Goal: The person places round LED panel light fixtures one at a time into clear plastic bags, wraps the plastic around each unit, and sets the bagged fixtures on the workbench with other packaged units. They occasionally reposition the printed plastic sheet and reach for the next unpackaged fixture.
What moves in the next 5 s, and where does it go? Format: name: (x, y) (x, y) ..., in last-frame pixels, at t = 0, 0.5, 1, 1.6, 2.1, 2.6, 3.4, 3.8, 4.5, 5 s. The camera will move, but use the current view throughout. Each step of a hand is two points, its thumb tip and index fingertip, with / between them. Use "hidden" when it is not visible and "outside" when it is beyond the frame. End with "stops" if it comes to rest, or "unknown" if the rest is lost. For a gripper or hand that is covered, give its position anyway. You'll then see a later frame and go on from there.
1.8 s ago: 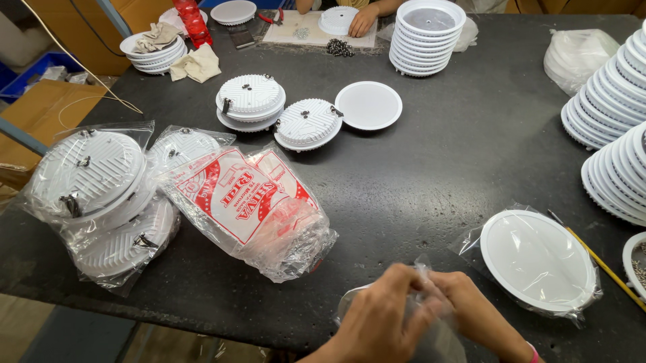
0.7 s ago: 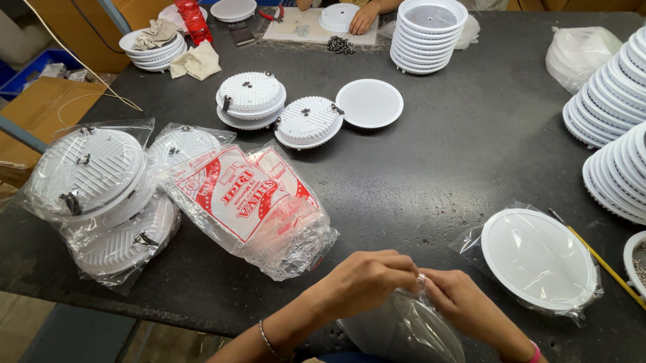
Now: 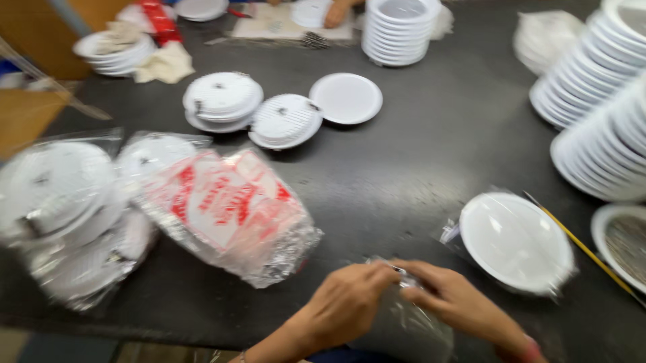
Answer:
round white LED panel in clear bag: (404, 323) (507, 250) (524, 236) (521, 235) (505, 227) stops
round white LED panel: (345, 98) (345, 98) (345, 98) (345, 98) (345, 98) (361, 142) (365, 237) (366, 241) stops
left hand: (377, 294)/(394, 279) (342, 267)/(333, 238) (341, 270)/(339, 245) (325, 278)/(326, 258) (313, 273)/(317, 254) (324, 242)/(322, 223) (313, 242)/(313, 229) (316, 238)/(315, 227) (323, 232)/(313, 216) (316, 232)/(311, 209)
right hand: (403, 292)/(393, 267) (590, 257)/(587, 252) (510, 265)/(507, 238) (435, 211)/(442, 203) (345, 84)/(346, 94) (368, 126)/(372, 115) (308, 262)/(310, 223) (378, 168)/(391, 146) (350, 169)/(361, 143) (297, 234)/(299, 201)

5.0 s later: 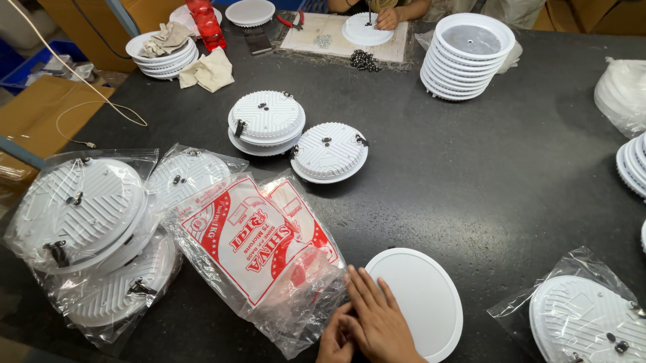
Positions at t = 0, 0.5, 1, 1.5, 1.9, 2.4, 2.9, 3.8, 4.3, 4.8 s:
red-printed pack of plastic bags: (249, 251) (249, 251) (249, 251) (249, 251) (264, 269) outside outside outside outside outside
left hand: (367, 319)/(361, 285) (380, 331)/(366, 293) (382, 336)/(367, 296) (271, 352)/(236, 340) (250, 317)/(237, 288) outside outside outside outside outside
right hand: (343, 316)/(349, 275) (420, 219)/(434, 195) (423, 267)/(440, 236) (451, 312)/(458, 282) (420, 358)/(417, 332) outside outside outside outside outside

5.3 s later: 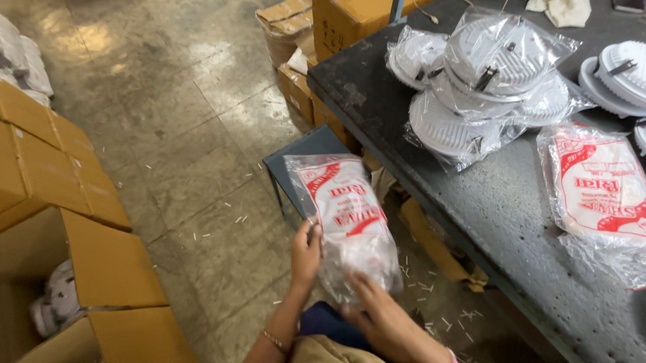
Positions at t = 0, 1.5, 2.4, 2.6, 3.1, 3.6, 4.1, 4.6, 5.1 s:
red-printed pack of plastic bags: (345, 220) (335, 164) stops
left hand: (320, 212)/(321, 204) (597, 251)/(598, 248) outside outside outside outside outside outside outside
right hand: (348, 316)/(348, 278) outside outside outside outside outside outside outside outside

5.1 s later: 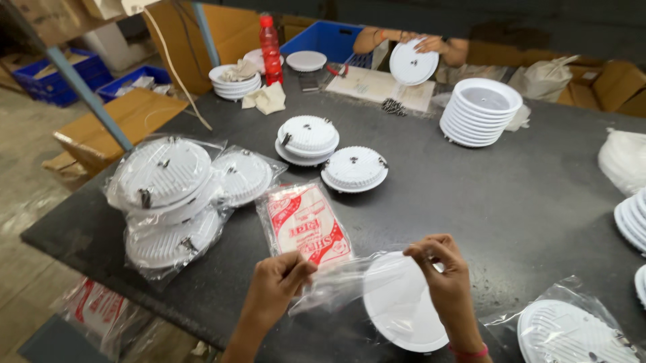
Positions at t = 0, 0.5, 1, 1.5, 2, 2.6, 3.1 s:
round white LED panel: (410, 300) (410, 300) (410, 300) (410, 300) (410, 300) (425, 285) outside
clear plastic bag: (353, 281) (345, 213) (338, 257) (360, 293) (321, 281) (321, 279) (318, 286)
left hand: (313, 259)/(307, 277) (282, 249)/(294, 223) (338, 311)/(348, 281) outside/(410, 339) (328, 295)/(341, 266) (330, 298)/(344, 273) (335, 314)/(351, 278)
right hand: (409, 248)/(406, 251) (407, 214)/(406, 204) (399, 322)/(394, 303) (333, 283)/(339, 244) (364, 330)/(358, 306) (423, 309)/(426, 285) (479, 339)/(456, 335)

